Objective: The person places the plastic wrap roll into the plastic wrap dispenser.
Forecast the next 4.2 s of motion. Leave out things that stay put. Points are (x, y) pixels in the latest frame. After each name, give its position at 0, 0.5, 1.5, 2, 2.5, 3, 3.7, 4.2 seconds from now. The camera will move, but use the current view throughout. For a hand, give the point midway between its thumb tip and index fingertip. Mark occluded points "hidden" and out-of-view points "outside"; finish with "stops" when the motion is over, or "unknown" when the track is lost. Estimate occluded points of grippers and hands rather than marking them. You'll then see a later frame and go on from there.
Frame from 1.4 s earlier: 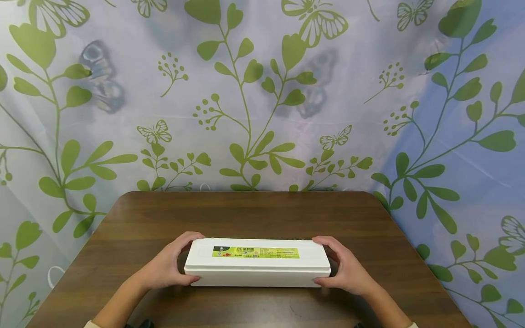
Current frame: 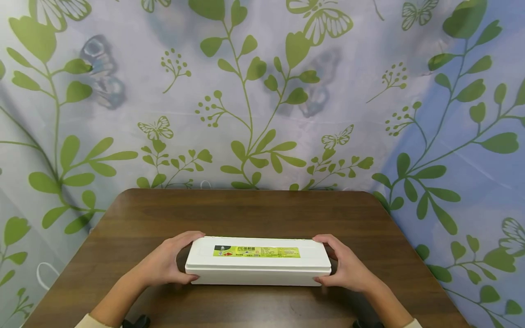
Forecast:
left hand: (205, 259) (206, 260) (207, 260) (205, 258) (209, 251) stops
right hand: (317, 260) (320, 259) (319, 261) (322, 258) (321, 250) stops

